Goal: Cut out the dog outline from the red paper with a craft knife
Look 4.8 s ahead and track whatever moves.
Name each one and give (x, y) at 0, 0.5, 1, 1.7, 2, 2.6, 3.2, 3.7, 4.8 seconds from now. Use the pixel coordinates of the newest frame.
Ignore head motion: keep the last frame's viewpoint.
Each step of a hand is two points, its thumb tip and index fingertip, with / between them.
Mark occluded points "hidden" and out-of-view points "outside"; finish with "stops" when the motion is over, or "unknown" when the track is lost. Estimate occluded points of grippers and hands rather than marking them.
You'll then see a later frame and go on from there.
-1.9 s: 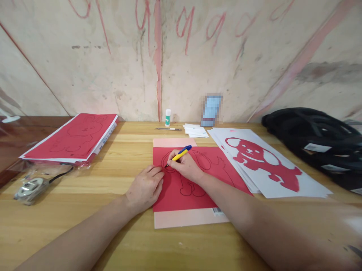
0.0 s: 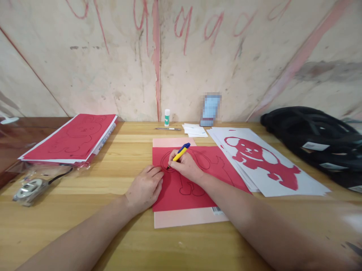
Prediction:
yellow and blue craft knife: (179, 154) (179, 154) (186, 150) (186, 154) stops
left hand: (161, 179)/(166, 178) (161, 179)/(167, 178) (160, 179)/(167, 178) (160, 186)/(173, 182) stops
right hand: (171, 164)/(172, 164) (171, 164)/(172, 164) (175, 157)/(176, 159) (176, 164)/(178, 163) stops

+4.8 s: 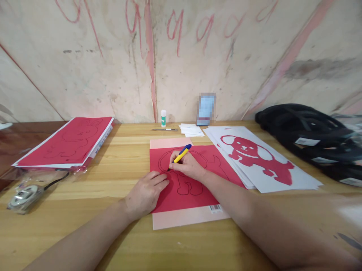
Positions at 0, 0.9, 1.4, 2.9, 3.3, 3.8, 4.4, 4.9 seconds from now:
yellow and blue craft knife: (180, 156) (179, 157) (186, 149) (189, 153) stops
right hand: (171, 166)/(173, 166) (169, 166)/(171, 166) (173, 154)/(175, 153) (177, 160)/(179, 160) stops

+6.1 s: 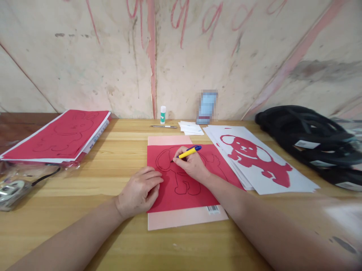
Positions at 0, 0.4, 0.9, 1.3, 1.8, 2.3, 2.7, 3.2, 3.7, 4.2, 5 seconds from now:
right hand: (175, 159)/(177, 160) (175, 160)/(177, 160) (175, 160)/(177, 161) (175, 160)/(177, 161) (175, 161)/(177, 162) (174, 162)/(177, 162) (174, 163)/(177, 163) (173, 164)/(176, 164) (172, 165)/(175, 165) (172, 166)/(174, 165) (175, 156)/(170, 151)

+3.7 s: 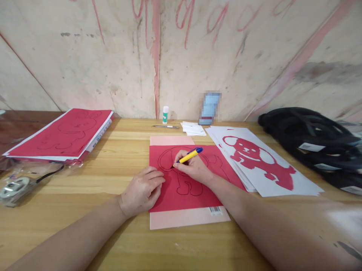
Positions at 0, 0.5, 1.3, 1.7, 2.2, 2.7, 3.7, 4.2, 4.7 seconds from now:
yellow and blue craft knife: (188, 156) (188, 157) (186, 157) (189, 154) (195, 148) (195, 148) (194, 147) (197, 148) (197, 149)
left hand: (159, 184)/(168, 183) (159, 184)/(168, 183) (160, 181)/(168, 177) (171, 183)/(175, 173) (178, 164)/(176, 156) (180, 175)/(178, 165) (186, 197)/(184, 183) (182, 192)/(181, 181) (182, 192)/(180, 182)
right hand: (175, 165)/(178, 165) (174, 166)/(177, 165) (178, 156)/(173, 152) (181, 153)/(176, 150) (186, 146)/(182, 143) (185, 147)/(181, 144) (181, 152)/(183, 152) (184, 152)/(186, 153) (186, 153)/(187, 154)

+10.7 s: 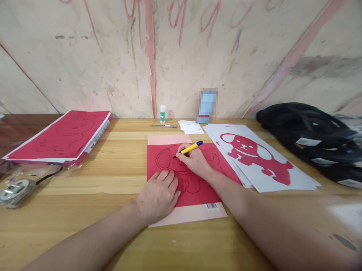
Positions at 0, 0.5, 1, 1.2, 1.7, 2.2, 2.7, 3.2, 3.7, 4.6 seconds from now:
yellow and blue craft knife: (189, 148) (189, 148) (194, 146) (197, 144) (195, 147) (189, 153) (192, 148) stops
left hand: (180, 190)/(178, 180) (179, 190)/(178, 181) (179, 191)/(177, 180) (179, 190)/(178, 180) (171, 174)/(169, 171) (168, 170)/(167, 173) (167, 166)/(167, 167) (165, 164)/(169, 166) (148, 150)/(163, 181) (177, 187)/(170, 195)
right hand: (177, 154)/(179, 155) (177, 154)/(179, 154) (181, 150)/(183, 151) (184, 147)/(185, 148) (180, 152)/(183, 152) (174, 162)/(178, 161) (179, 152)/(183, 155) stops

